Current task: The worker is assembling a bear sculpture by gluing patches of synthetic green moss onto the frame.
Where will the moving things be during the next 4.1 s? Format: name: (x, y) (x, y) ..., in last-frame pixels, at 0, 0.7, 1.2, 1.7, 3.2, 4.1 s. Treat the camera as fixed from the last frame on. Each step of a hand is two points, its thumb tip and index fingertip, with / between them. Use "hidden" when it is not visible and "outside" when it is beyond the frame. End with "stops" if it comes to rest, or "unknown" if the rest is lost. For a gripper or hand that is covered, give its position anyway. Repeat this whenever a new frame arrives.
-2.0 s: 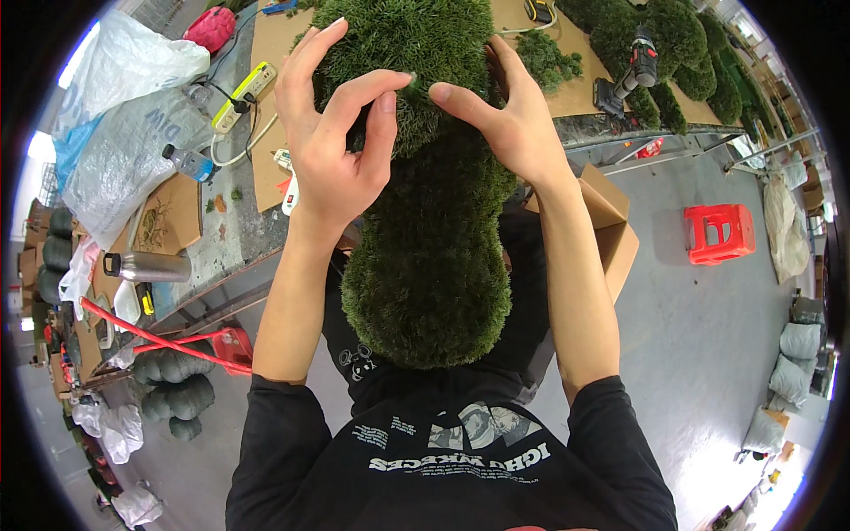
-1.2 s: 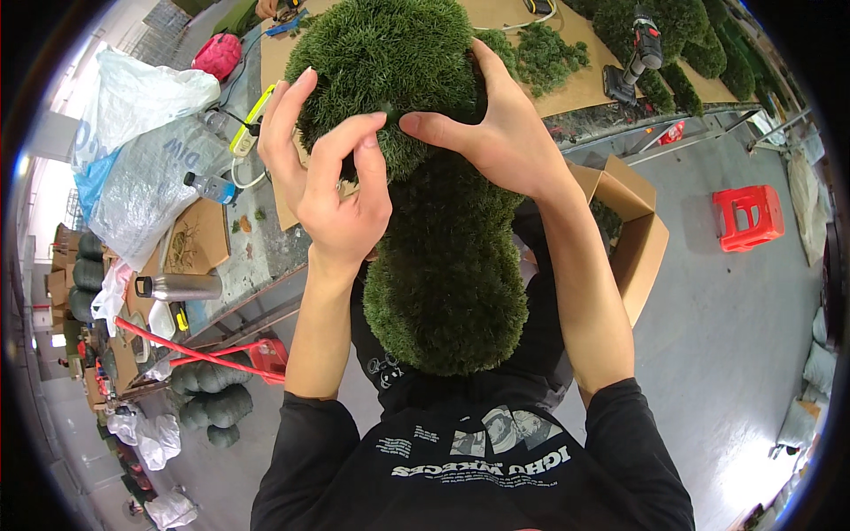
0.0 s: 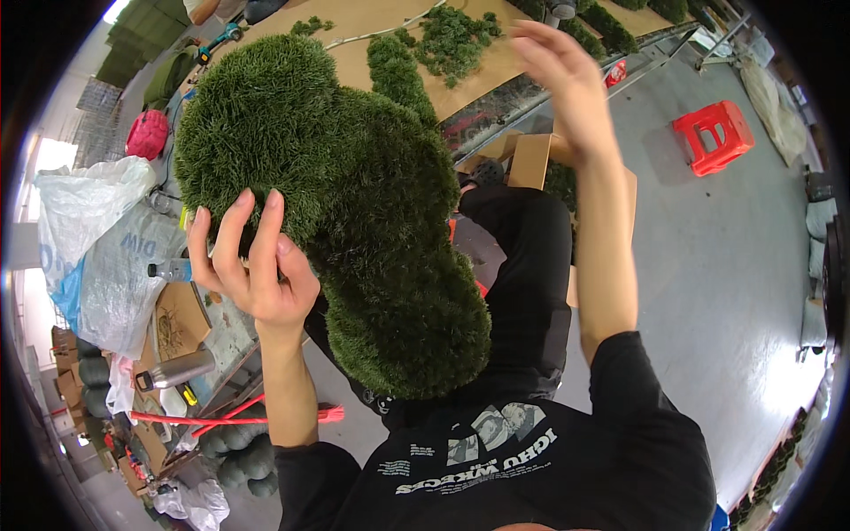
green moss bear sculpture: (361, 212) (335, 197) (370, 220) (366, 221) (392, 164) (373, 212)
black and red cordless drill: (558, 11) (559, 19) (563, 171) (563, 132) hidden (544, 87)
left hand: (269, 235)/(273, 194) (300, 199)/(315, 159) (301, 181)/(320, 139) (316, 139)/(258, 95) (320, 104)/(252, 53) (319, 263)/(307, 241)
right hand: (517, 45)/(516, 25) (550, 6)/(550, 1) (580, 221)/(580, 201) (550, 182)/(549, 159) unknown

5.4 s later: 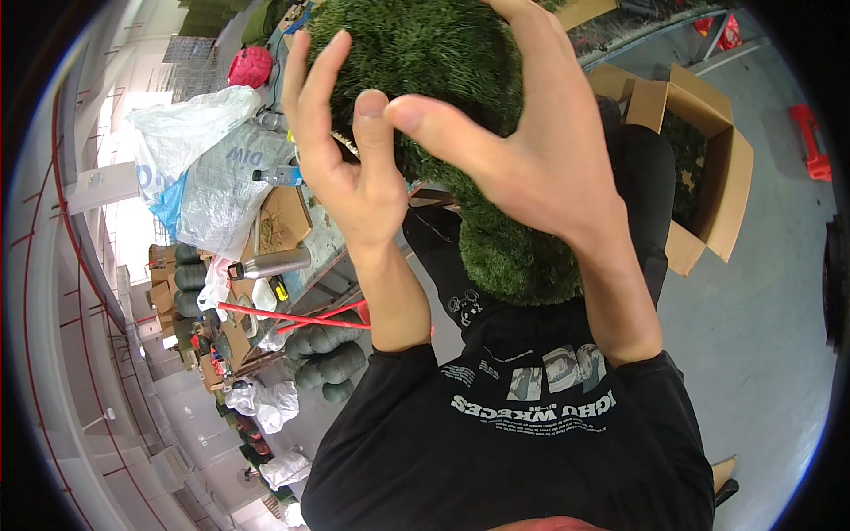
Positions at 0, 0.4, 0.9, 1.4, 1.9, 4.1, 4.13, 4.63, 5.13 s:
green moss bear sculpture: (471, 133) (437, 122) (428, 129) (456, 131) (508, 133) (493, 126) (491, 127) (487, 129) (496, 127)
left hand: (362, 91)/(337, 37) (356, 98)/(333, 46) (361, 97)/(338, 42) (388, 103)/(303, 48) (439, 110)/(346, 37) (440, 121)/(406, 121) (442, 121)/(409, 120) (416, 126)/(432, 110) (441, 113)/(453, 77)
right hand: (402, 110)/outside (426, 109)/outside (421, 73)/outside (501, 53)/outside (493, 94)/(487, 20) (471, 126)/(485, 55) (470, 130)/(477, 71) (455, 121)/(462, 103) (463, 116)/(479, 96)

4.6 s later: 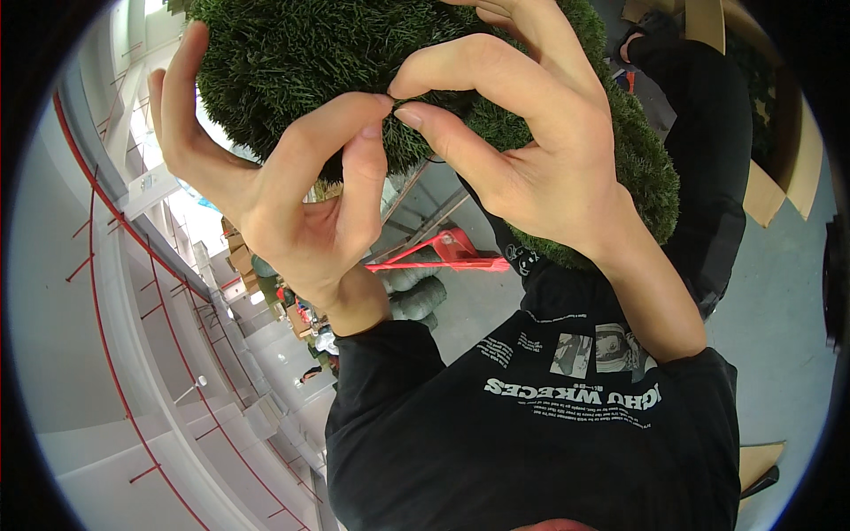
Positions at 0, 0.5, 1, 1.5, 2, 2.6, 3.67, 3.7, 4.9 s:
green moss bear sculpture: (462, 96) (470, 92) (465, 93) (467, 88) (461, 84) (458, 31) (445, 51) (445, 53) (440, 75)
black and red cordless drill: hidden hidden hidden hidden hidden hidden (741, 165) (735, 171) (654, 175)
left hand: (368, 116)/(370, 99) (392, 93)/(380, 47) (369, 98)/(347, 73) (359, 102)/(359, 67) (357, 82)/(351, 44) (351, 112)/(353, 83) (346, 80)/(346, 36) (345, 79)/(344, 35) (332, 83)/(330, 37)
right hand: (419, 93)/(408, 75) (420, 90)/(427, 59) (404, 66)/(433, 53) (405, 57)/(432, 42) (447, 75)/(411, 63) unknown

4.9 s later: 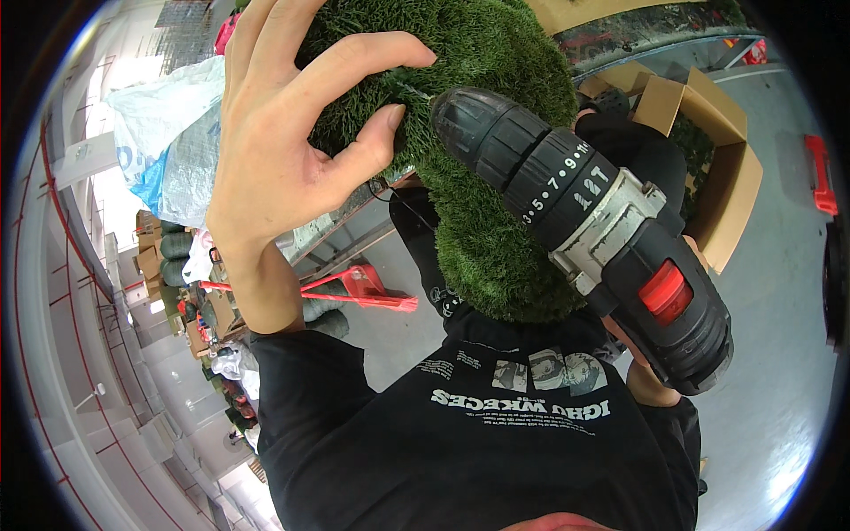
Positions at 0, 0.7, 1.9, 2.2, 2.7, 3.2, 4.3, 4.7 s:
green moss bear sculpture: (458, 126) (457, 121) (465, 97) (468, 101) (483, 122) (489, 113) (521, 106) (508, 83)
black and red cordless drill: (600, 239) (602, 239) (583, 257) (592, 249) (609, 288) (579, 269) hidden outside
left hand: (353, 99)/(378, 54) outside outside outside outside outside outside outside
right hand: (600, 243)/(602, 225) (603, 251)/(609, 225) (598, 304)/(610, 276) (600, 312)/(619, 278) (601, 341)/(619, 303) (608, 342)/(619, 289) unknown

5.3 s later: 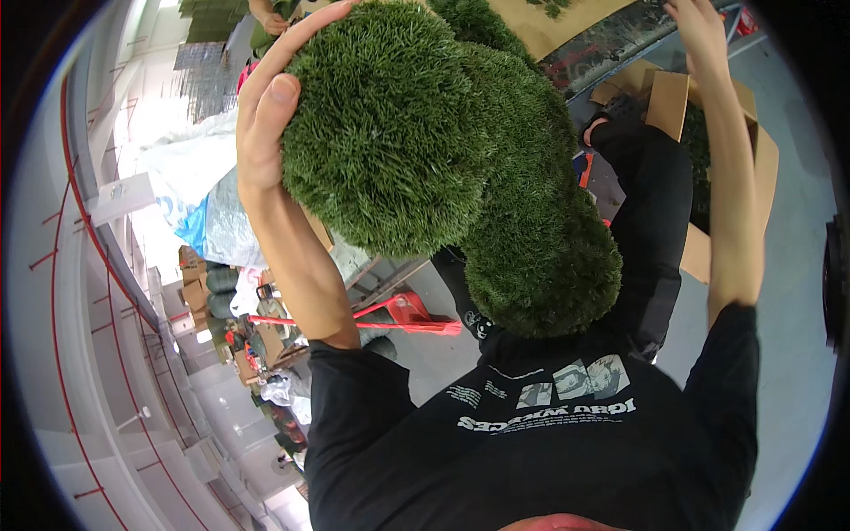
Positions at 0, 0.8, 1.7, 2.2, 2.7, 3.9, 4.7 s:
green moss bear sculpture: (467, 173) (435, 213) (435, 241) (424, 242) (414, 238) (402, 240) (402, 241)
left hand: (250, 132)/(295, 57) (221, 88)/(271, 43) (364, 240)/(364, 216) (359, 232)/(335, 212) (340, 205)/(318, 210) (324, 184)/(292, 184) (303, 196)/(317, 168)
right hand: outside (374, 124)/(379, 63) (364, 170)/(407, 83) (361, 221)/(411, 94) (362, 178)/(402, 82) (338, 198)/(397, 73) (322, 220)/(356, 104)

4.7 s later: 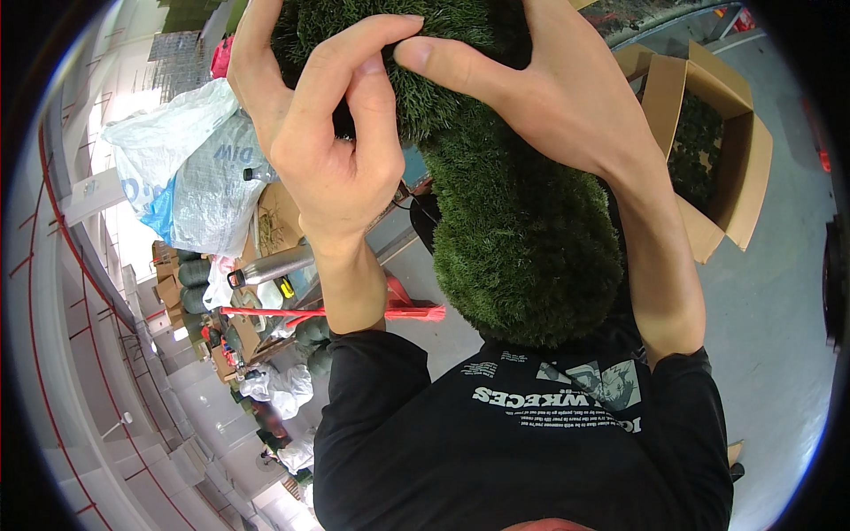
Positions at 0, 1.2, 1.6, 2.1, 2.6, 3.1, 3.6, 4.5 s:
green moss bear sculpture: (485, 143) (496, 142) (487, 146) (486, 140) (485, 134) (481, 138) (486, 135) (504, 133)
left hand: (345, 59)/(378, 23) (373, 51)/(402, 38) (451, 98)/(423, 26) (446, 96)/(431, 33) (443, 85)/(437, 36) (453, 82)/(448, 28) (454, 79)/(452, 25) (427, 88)/(416, 22)
right hand: (385, 71)/outside (442, 32)/outside (408, 22)/outside (511, 14)/outside (466, 24)/outside (505, 7)/(442, 1) (526, 14)/(587, 20) outside

